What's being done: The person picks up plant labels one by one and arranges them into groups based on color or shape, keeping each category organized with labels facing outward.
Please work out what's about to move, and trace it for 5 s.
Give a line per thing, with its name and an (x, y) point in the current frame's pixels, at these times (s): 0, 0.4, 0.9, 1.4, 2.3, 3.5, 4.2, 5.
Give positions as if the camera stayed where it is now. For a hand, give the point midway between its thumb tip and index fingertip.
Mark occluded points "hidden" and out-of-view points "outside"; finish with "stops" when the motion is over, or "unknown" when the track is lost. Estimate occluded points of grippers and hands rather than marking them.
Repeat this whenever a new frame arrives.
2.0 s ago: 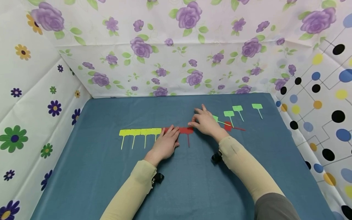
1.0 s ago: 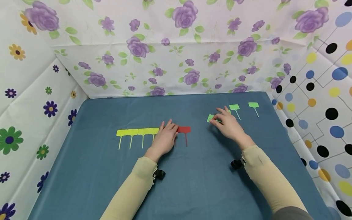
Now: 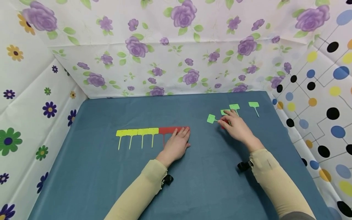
green plant label: (212, 119) (212, 119) (210, 118) (210, 114) (211, 111) stops
right hand: (216, 123) (214, 118) (206, 121) (206, 118) (217, 122) (219, 123) (219, 124) (222, 123)

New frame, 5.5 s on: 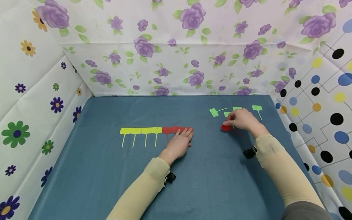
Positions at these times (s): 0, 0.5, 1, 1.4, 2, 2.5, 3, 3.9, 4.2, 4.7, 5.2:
red plant label: (227, 128) (209, 128) (201, 130) stops
right hand: (222, 124) (209, 124) (202, 126) (202, 129) (200, 129) (201, 129) (201, 129) (202, 128) (201, 128) (208, 123) (220, 125)

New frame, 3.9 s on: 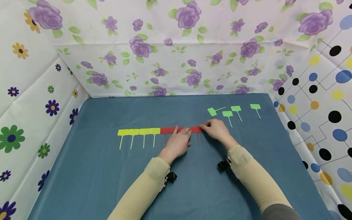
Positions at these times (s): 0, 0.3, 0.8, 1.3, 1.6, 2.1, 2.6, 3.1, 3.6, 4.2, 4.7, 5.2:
left hand: (189, 136) (189, 135) (198, 136) (199, 137) unknown
right hand: (200, 128) (200, 128) (206, 123) (219, 125) (220, 124) (223, 123) (212, 112) (209, 111) stops

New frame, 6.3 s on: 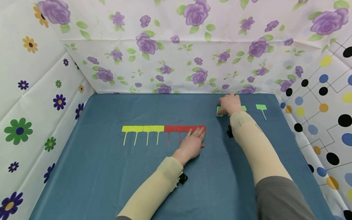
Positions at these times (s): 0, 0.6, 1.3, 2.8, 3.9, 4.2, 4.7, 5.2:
green plant label: (219, 112) (219, 116) (215, 128) stops
right hand: (216, 109) (219, 113) (217, 126) (214, 128) (217, 124) (219, 121) (220, 121) (222, 121)

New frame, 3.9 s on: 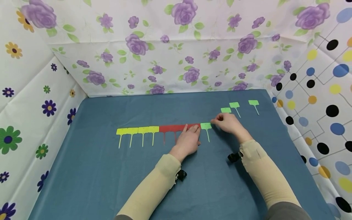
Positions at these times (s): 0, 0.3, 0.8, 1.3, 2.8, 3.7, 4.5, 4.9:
left hand: (198, 134) (198, 134) (199, 133) (204, 132) (207, 133) unknown
right hand: (211, 122) (213, 119) (213, 118) (215, 119) (228, 114) (223, 111) stops

